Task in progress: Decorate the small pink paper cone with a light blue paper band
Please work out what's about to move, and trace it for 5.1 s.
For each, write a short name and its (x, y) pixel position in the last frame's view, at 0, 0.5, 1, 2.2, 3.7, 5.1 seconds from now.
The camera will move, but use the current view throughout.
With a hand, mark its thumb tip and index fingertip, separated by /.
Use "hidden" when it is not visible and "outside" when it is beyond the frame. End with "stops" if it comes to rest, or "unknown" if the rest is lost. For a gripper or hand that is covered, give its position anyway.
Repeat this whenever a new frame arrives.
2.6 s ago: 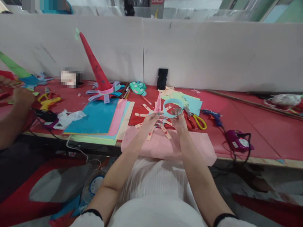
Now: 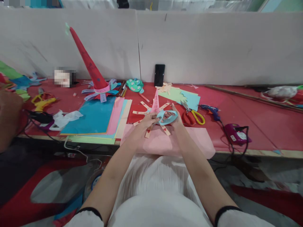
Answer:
light blue paper band: (167, 117) (167, 116) (167, 95) (156, 116) stops
scissors with red and yellow handles: (192, 115) (192, 115) (192, 115) (192, 115) (192, 115) (187, 108)
left hand: (163, 118)/(162, 115) (162, 115)/(159, 116) (158, 86)/(156, 94) (147, 111)/(151, 107) (146, 114)/(148, 108) (147, 114)/(148, 110)

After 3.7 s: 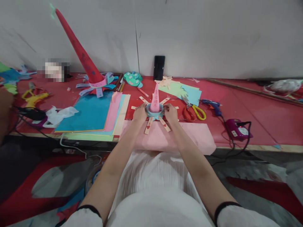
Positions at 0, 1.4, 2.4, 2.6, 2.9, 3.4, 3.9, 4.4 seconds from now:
scissors with red and yellow handles: (193, 110) (187, 103) (189, 106) stops
right hand: (166, 108)/(163, 106) (189, 103)/(188, 101) (168, 111)/(168, 110) stops

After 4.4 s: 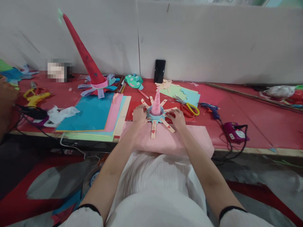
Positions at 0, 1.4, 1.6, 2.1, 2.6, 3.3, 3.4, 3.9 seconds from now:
left hand: (144, 111)/(147, 107) (144, 109)/(145, 102) (144, 108)/(145, 101) (143, 109)/(144, 100) (144, 110)/(147, 101) (144, 107)/(146, 105) (144, 108)/(146, 105) (143, 107)/(146, 100)

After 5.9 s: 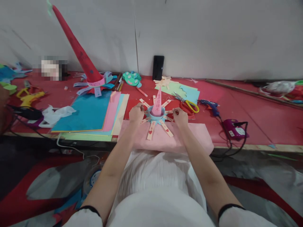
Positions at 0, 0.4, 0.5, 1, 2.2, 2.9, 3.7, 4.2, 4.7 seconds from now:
blue hot glue gun: (211, 105) (211, 105) (211, 105) (211, 105) (211, 105) (211, 105) (211, 105) (211, 105) (218, 94)
left hand: (141, 108)/(143, 106) (145, 110)/(145, 106) (145, 109)/(145, 105) (145, 106)/(147, 103) (149, 111)/(151, 108) (147, 108)/(150, 105) (144, 109)/(149, 104) (144, 112)/(148, 105) (146, 113)/(149, 107)
right hand: (173, 110)/(172, 111) (173, 110)/(172, 111) (172, 110)/(171, 111) (172, 109)/(171, 110) (165, 113)/(163, 114) (167, 112)/(165, 112) (204, 104)/(203, 101) (213, 109)/(215, 109) (220, 102)/(217, 102)

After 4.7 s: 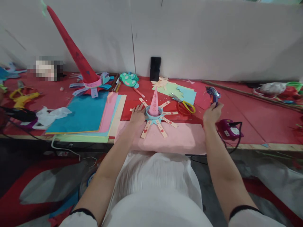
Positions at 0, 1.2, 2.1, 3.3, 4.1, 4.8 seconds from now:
blue hot glue gun: (213, 95) (174, 113) (170, 115) (169, 116) (173, 115) (173, 116)
left hand: (144, 114)/(147, 108) (148, 108)/(150, 108) (154, 115)/(154, 115) stops
right hand: (216, 103)/(214, 102) (175, 119)/(180, 112) (173, 121)/(177, 115) (173, 121)/(175, 115) (175, 121)/(180, 115) (175, 121)/(179, 115)

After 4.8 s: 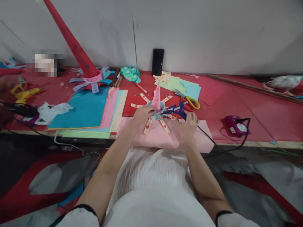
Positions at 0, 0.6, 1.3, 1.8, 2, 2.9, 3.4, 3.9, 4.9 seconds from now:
light blue paper band: (157, 113) (157, 113) (157, 113) (157, 113) (157, 113) (156, 110) (154, 106) (153, 97) (154, 107)
small pink paper cone with radiating strips: (156, 100) (156, 100) (156, 100) (156, 100) (156, 100) (156, 99) (155, 93) (153, 80) (154, 98)
blue hot glue gun: (177, 111) (176, 111) (176, 111) (176, 111) (176, 111) (189, 107) stops
left hand: (156, 111)/(156, 112) (156, 112)/(157, 113) (156, 112)/(156, 113) (156, 112)/(156, 113) (156, 113)/(156, 113) (154, 88)/(152, 87) (160, 73)/(155, 77) (161, 54)/(155, 62) (159, 83)/(160, 83)
right hand: (177, 117)/(182, 111) (177, 117)/(182, 111) (177, 117)/(183, 111) (177, 117)/(182, 111) (177, 117)/(182, 111) (185, 113)/(192, 110) (185, 113)/(193, 110) stops

